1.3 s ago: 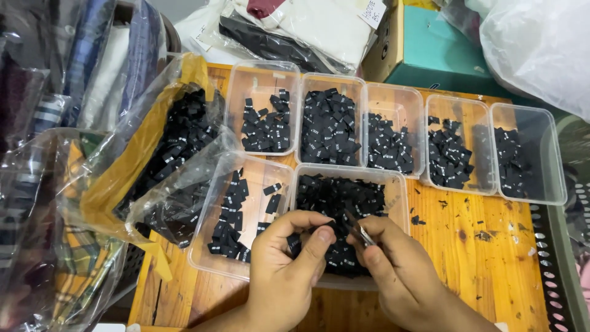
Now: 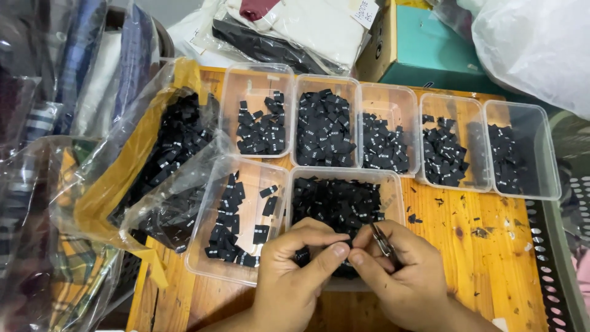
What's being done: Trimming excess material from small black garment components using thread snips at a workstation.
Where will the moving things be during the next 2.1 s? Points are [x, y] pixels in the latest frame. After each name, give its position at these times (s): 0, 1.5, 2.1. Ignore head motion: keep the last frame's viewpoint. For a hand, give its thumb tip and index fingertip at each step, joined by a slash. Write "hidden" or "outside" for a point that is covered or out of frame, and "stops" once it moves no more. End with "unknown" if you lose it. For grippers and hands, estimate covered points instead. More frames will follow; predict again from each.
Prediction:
metal thread snips: [384, 246] [355, 251] [355, 251]
small black fabric label: [348, 243] [331, 240] [331, 241]
left hand: [344, 247]/[346, 241] [324, 242]/[328, 240] [326, 245]/[327, 240]
right hand: [353, 251]/[355, 253] [355, 264]/[337, 251] [352, 263]/[337, 255]

